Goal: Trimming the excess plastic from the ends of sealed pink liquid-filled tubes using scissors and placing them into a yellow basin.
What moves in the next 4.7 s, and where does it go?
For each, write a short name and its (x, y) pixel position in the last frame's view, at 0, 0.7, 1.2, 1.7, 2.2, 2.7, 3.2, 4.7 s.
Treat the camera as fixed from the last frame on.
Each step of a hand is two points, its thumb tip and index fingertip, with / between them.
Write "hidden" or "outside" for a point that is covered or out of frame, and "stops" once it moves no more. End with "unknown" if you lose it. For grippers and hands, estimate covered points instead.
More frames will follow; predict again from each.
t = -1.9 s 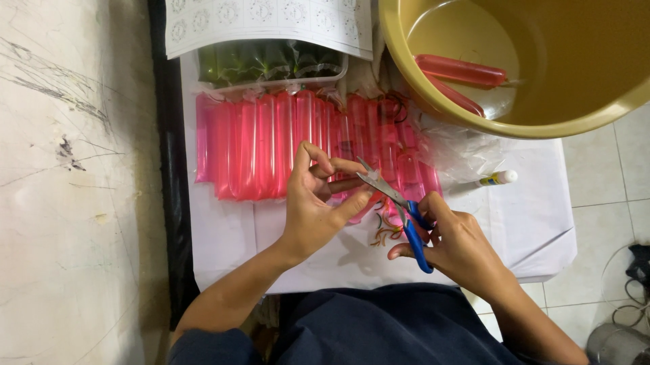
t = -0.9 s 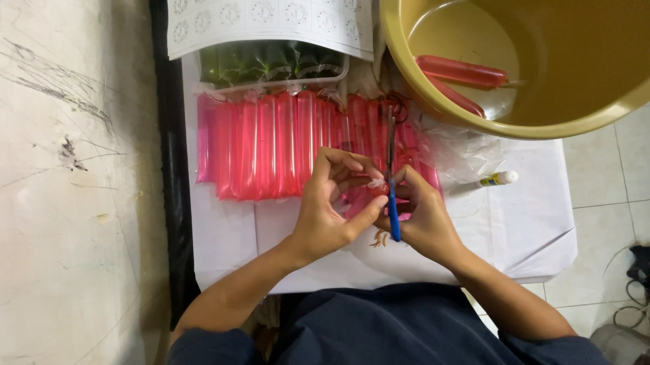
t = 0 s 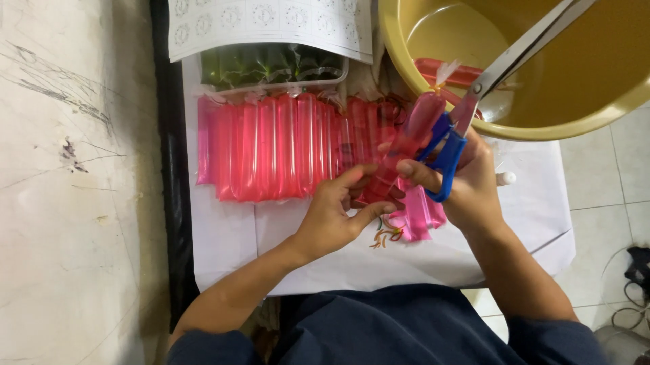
blue-handled scissors: (472, 96) (615, 63) (468, 55) (527, 43) (415, 136) (395, 141) (386, 145) (387, 181)
pink liquid-filled tube: (404, 147) (558, 64) (493, 90) (455, 81) stops
pink liquid-filled tube: (306, 142) (306, 142) (305, 137) (335, 133) (380, 168) (365, 182) (361, 187) (362, 191)
left hand: (392, 207)/(385, 168) (352, 157)/(343, 132) (317, 159)/(316, 124) (326, 164)/(321, 133) (373, 181)/(373, 173) (371, 171)/(371, 148) (363, 167)/(360, 158) (364, 172)/(362, 164)
right hand: (388, 162)/(412, 140) (538, 75)/(563, 47) (509, 97)/(507, 67) (495, 88)/(541, 65) (390, 183)/(423, 151) (371, 185)/(399, 154) (367, 198)/(391, 164) (389, 240)/(416, 205)

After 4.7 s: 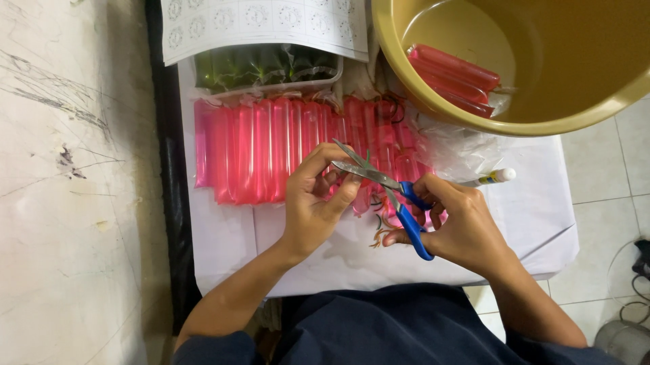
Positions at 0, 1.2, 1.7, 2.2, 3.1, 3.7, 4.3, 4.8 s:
blue-handled scissors: (384, 181) (389, 157) (425, 104) (424, 107) (387, 193) (381, 182) (383, 181) (374, 174)
left hand: (359, 173)/(358, 165) (367, 180)/(359, 171) (363, 173)/(361, 167) (365, 177)/(359, 169) (359, 177)/(350, 170) (360, 186)/(347, 175) (361, 184)/(347, 172) (351, 175)/(342, 168)
right hand: (387, 241)/(414, 206) (362, 189)/(386, 159) (371, 168)/(394, 147) (372, 178)/(393, 151) (387, 261)/(410, 212) (389, 245)/(417, 207) (394, 240)/(422, 207) (365, 213)/(382, 183)

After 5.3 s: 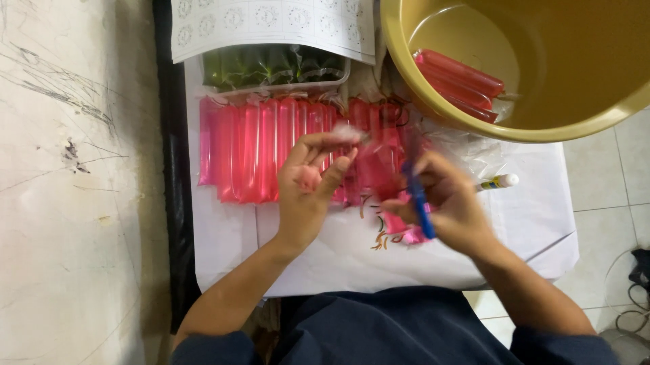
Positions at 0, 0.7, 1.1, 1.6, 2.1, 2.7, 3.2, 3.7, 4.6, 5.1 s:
blue-handled scissors: (411, 172) (476, 52) (500, 31) (481, 105) (392, 145) (432, 126) (419, 142) (408, 149) (377, 172) (377, 170)
pink liquid-filled tube: (379, 170) (480, 83) (455, 78) stops
pink liquid-filled tube: hidden (343, 143) (343, 143) (348, 146) (354, 151) (362, 150) (378, 185) (376, 201) (355, 195) (356, 197)
left hand: (349, 159)/(342, 140) (365, 196)/(382, 163) (365, 203)/(380, 170) (390, 210)/(407, 172) (386, 200)/(387, 176) (362, 194)/(357, 148) (371, 180)/(382, 152) (370, 179)/(378, 160) (362, 179)/(342, 153) (366, 178)/(351, 154)
right hand: (388, 214)/(411, 179) (526, 88)/(520, 64) (515, 79)/(541, 52) (461, 164)/(488, 135) (385, 193)/(409, 165) (388, 168)/(416, 148) (376, 190)/(399, 157) (382, 210)/(392, 178) (379, 244)/(384, 197) (373, 243)/(384, 194)

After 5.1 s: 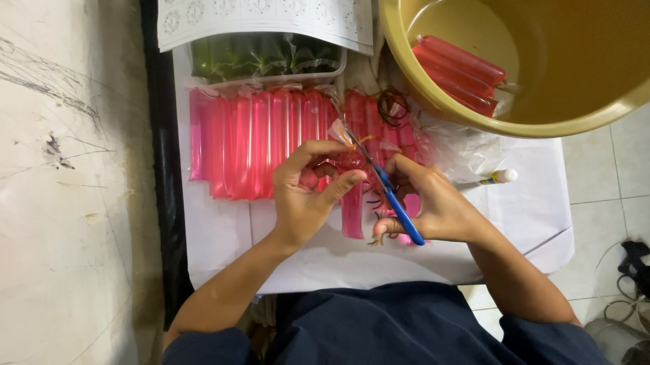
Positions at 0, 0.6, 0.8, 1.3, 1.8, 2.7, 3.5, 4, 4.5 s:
blue-handled scissors: (374, 165) (374, 167) (374, 167) (384, 167) (456, 126) (443, 106) (384, 168) (382, 178) (379, 173)
pink liquid-filled tube: (352, 195) (350, 197) (350, 197) (349, 197) (366, 199) (362, 198) (353, 190) stops
left hand: (363, 174)/(347, 149) (360, 173)/(347, 149) (359, 174)/(345, 149) (361, 175)/(346, 150) (390, 188)/(380, 177) (384, 179)/(381, 170) (361, 166)/(355, 162) stops
right hand: (369, 241)/(381, 190) (370, 237)/(383, 194) (371, 237)/(385, 195) (375, 226)/(388, 190) (385, 179)/(413, 154) (376, 171)/(399, 154) (383, 233)/(381, 202) (385, 250)/(389, 199) (391, 239)/(407, 193)

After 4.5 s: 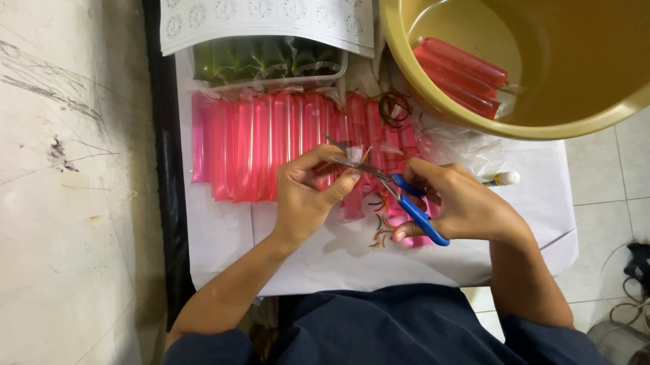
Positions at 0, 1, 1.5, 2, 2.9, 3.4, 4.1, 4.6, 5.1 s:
blue-handled scissors: (381, 175) (384, 176) (394, 171) (550, 110) (512, 28) (499, 95) (483, 97) (412, 134) (399, 145)
pink liquid-filled tube: (351, 195) (352, 195) (363, 196) (470, 120) (461, 71) stops
pink liquid-filled tube: hidden hidden hidden (349, 145) (352, 140) (350, 147) (390, 155) (367, 193) (353, 190)
left hand: (362, 172)/(353, 165) (363, 175)/(357, 166) (368, 173)/(364, 166) (362, 167)/(349, 129) (351, 187)/(361, 170) (354, 172)/(352, 166) (382, 202)/(359, 151) (371, 186)/(368, 159) (371, 175)/(351, 154)
right hand: (393, 241)/(409, 195) (398, 245)/(414, 190) (368, 225)/(376, 178) (472, 156)/(492, 124) (483, 80)/(537, 56) (449, 155)/(470, 126) (399, 156)/(424, 144) (376, 204)/(385, 161) (376, 197)/(388, 161)

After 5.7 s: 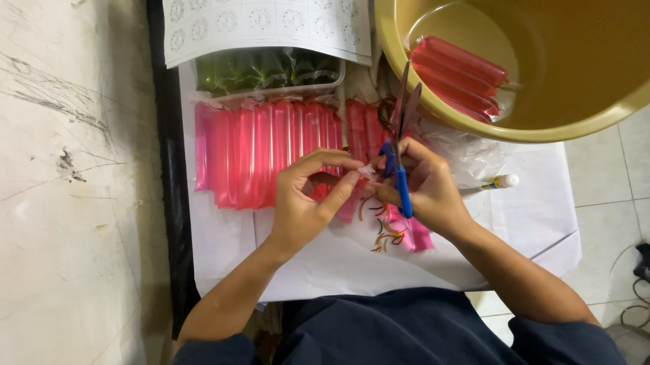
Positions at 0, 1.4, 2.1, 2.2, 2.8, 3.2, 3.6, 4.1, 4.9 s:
blue-handled scissors: (396, 147) (390, 164) (363, 173) (364, 173) stops
left hand: (360, 173)/(360, 165) (342, 166)/(338, 162) (344, 170)/(336, 161) (345, 170)/(337, 162) (345, 172)/(335, 165) (346, 173)/(333, 167) (348, 175)/(328, 174) (347, 178)/(327, 179) (343, 173)/(326, 174)
right hand: (367, 192)/(386, 165) (372, 219)/(378, 179) (370, 241)/(385, 192) (373, 240)/(387, 190) (380, 231)/(401, 190) (383, 227)/(407, 192) (385, 227)/(412, 193) (384, 256)/(399, 203) (379, 237)/(400, 191)

